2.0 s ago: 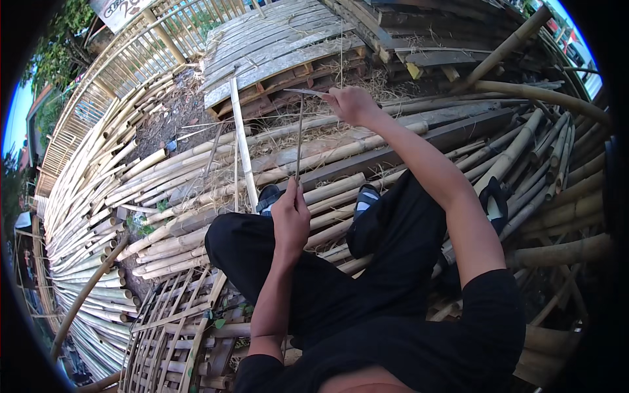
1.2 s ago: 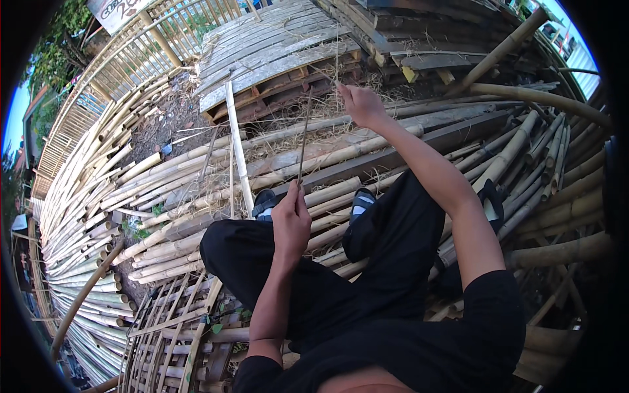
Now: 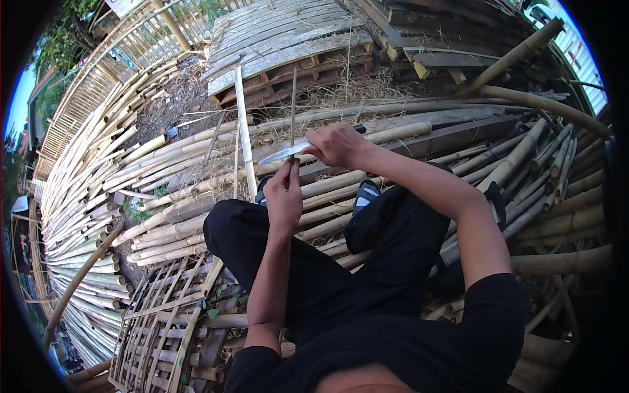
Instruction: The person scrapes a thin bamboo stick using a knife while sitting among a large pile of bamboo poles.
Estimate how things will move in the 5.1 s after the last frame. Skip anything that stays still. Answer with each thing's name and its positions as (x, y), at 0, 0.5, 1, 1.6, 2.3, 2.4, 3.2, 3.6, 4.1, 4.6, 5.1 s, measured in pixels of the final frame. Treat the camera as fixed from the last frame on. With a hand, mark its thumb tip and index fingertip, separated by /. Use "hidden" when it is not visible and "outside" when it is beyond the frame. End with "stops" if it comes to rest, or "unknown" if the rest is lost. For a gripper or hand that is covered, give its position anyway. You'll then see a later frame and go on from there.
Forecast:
thin bamboo stick: (292, 162) (299, 162) (296, 162) (297, 163) (296, 162) (296, 162) (302, 165) (302, 163) (302, 160) (300, 151) (291, 156)
knife with black handle: (306, 146) (309, 140) (307, 154) (328, 120) (320, 137) (320, 136) (316, 150) (315, 155) (316, 147) (321, 127) (330, 112)
left hand: (296, 167)/(297, 163) (302, 170)/(303, 164) (299, 166)/(297, 161) (300, 170)/(300, 163) (300, 168)/(301, 163) (300, 168)/(301, 162) (309, 167)/(309, 162) (307, 165)/(304, 160) (304, 165)/(302, 160) (303, 159)/(302, 157) (294, 159)/(294, 157)
right hand: (305, 149)/(320, 141) (313, 141)/(325, 142) (304, 157)/(320, 151) (328, 125)/(341, 123) (310, 147)/(331, 149) (311, 146)/(332, 150) (314, 159)/(328, 158) (315, 156)/(329, 158) (320, 136)/(328, 145) (331, 110)/(335, 115) (331, 116)/(341, 121)

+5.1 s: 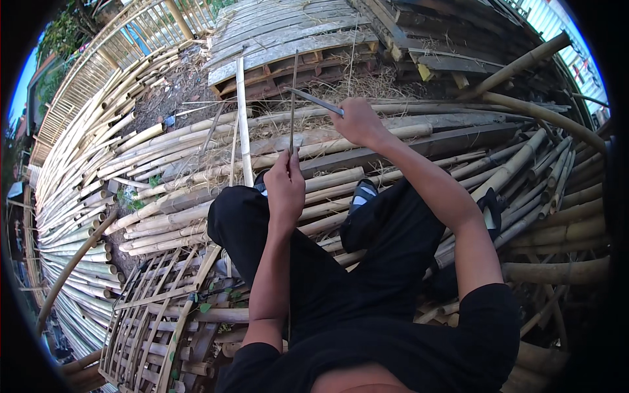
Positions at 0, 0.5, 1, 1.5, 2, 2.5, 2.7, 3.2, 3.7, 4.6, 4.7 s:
knife with black handle: (333, 108) (310, 144) (318, 121) (326, 112) (317, 130) (336, 104) (314, 138) (317, 129) (383, 63) (312, 143) (313, 146)
left hand: (295, 154)/(294, 152) (300, 155)/(299, 151) (303, 148)/(301, 140) (300, 150)/(299, 142) (305, 153)/(302, 146) (298, 153)/(300, 148) (301, 154)/(299, 146) (303, 156)/(301, 151) (291, 165)/(291, 155) (303, 153)/(304, 156) (305, 153)/(304, 156)
right hand: (333, 112)/(343, 118) (319, 147)/(323, 147) (326, 117)/(329, 116) (329, 118)/(339, 120) (323, 129)/(326, 130) (341, 109)/(348, 112) (322, 142)/(328, 140) (325, 134)/(327, 132) (377, 74)/(382, 79) (322, 149)/(328, 144) (322, 150)/(328, 146)

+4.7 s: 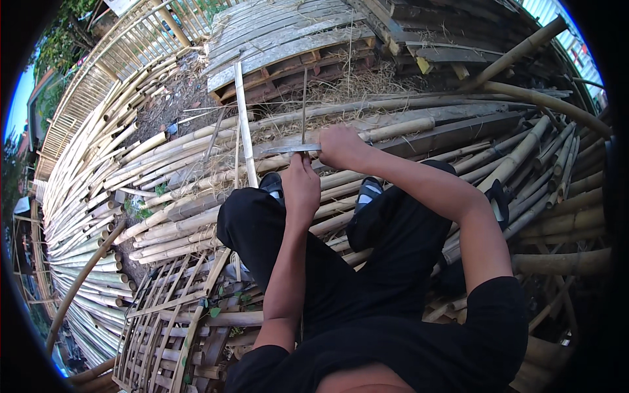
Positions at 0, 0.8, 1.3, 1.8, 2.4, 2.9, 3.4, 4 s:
knife with black handle: (313, 147) (318, 149) (317, 129) (348, 94) (323, 112) (317, 132) (381, 64) (313, 137)
left hand: (305, 156)/(305, 159) (306, 161)/(306, 162) (302, 158)/(304, 161) (294, 158)/(299, 158) (299, 164)/(296, 157) (301, 165)/(298, 156) (298, 173)/(295, 164) (299, 158)/(298, 152)
right hand: (324, 151)/(329, 147) (328, 152)/(335, 147) (331, 124)/(334, 124) (350, 103)/(358, 104) (336, 113)/(340, 112) (326, 136)/(332, 133) (376, 77)/(383, 80) (323, 138)/(325, 136)

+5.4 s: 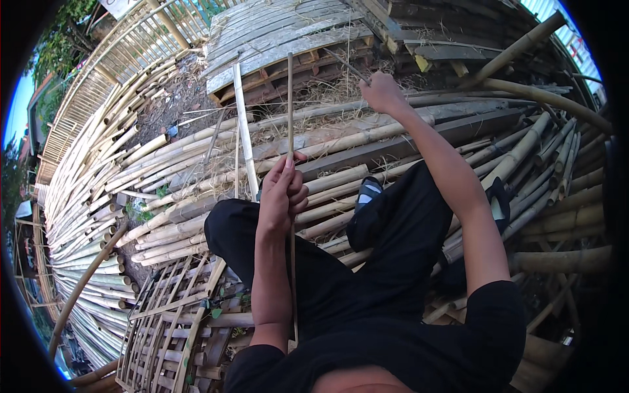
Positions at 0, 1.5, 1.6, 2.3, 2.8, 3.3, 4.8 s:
thin bamboo stick: (291, 162) (290, 162) (290, 162) (303, 159) (301, 162) (318, 164) (303, 154)
knife with black handle: (362, 78) (359, 80) (337, 104) (362, 78) (359, 66) (345, 70) (316, 130)
left hand: (290, 161)/(304, 159) (285, 161)/(299, 166) (288, 162)/(301, 158) (304, 166)/(311, 158) (306, 172)/(311, 164) (322, 170)/(325, 165) (305, 155)/(304, 149)
right hand: (364, 83)/(371, 90) (354, 85)/(364, 96) (335, 108)/(346, 114) (360, 85)/(369, 93) (358, 78)/(366, 83) (325, 71)/(330, 87) (324, 130)/(327, 129)

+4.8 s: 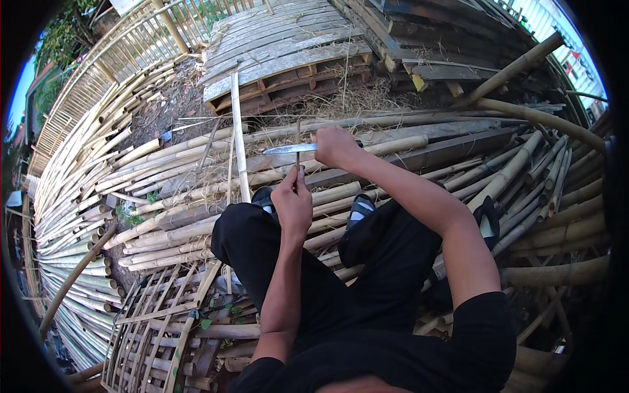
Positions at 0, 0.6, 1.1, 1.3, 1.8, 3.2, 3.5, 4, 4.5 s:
thin bamboo stick: (298, 171) (296, 176) (294, 172) (296, 174) (292, 176) (282, 182) (290, 178) (286, 183) (290, 180)
knife with black handle: (311, 147) (343, 105) (315, 137) (341, 100) (307, 155) (365, 88) (309, 151) (355, 90) (316, 135)
left hand: (300, 172)/(299, 166) (298, 179)/(297, 174) (299, 180)/(299, 177) (296, 182)/(295, 176) (296, 183)/(293, 177) (286, 189)/(286, 190) (292, 182)/(292, 181) (289, 188)/(286, 183) (293, 189)/(289, 180)
right hand: (319, 147)/(321, 146) (349, 117)/(354, 116) (328, 137)/(331, 135) (348, 110)/(352, 110) (321, 157)/(324, 154) (366, 100)/(370, 101) (320, 154)/(324, 150) (357, 104)/(362, 104) (327, 138)/(330, 137)

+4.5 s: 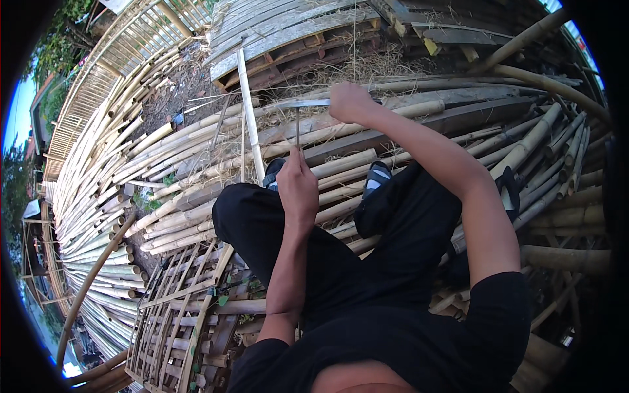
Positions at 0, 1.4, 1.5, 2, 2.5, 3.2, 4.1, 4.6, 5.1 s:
thin bamboo stick: (298, 149) (300, 178) (299, 180) (297, 181) (298, 182) (338, 181) (320, 152) (311, 147) (320, 145)
knife with black handle: (324, 102) (311, 125) (316, 112) (314, 123) (371, 75) (381, 49) (352, 67) (335, 88) (344, 75)
left hand: (302, 159)/(297, 150) (301, 147)/(313, 148) (299, 148)/(312, 149) (293, 148)/(307, 150) (296, 148)/(309, 145) (336, 207)/(339, 203) (330, 175)/(332, 178) (321, 164)/(327, 166) (329, 168)/(334, 169)
right hand: (336, 104)/(339, 103) (321, 127)/(326, 123) (326, 114)/(331, 111) (321, 126)/(327, 122) (348, 70)/(360, 81) (354, 38)/(349, 51) (323, 67)/(327, 80) (311, 94)/(315, 106) (322, 77)/(323, 89)

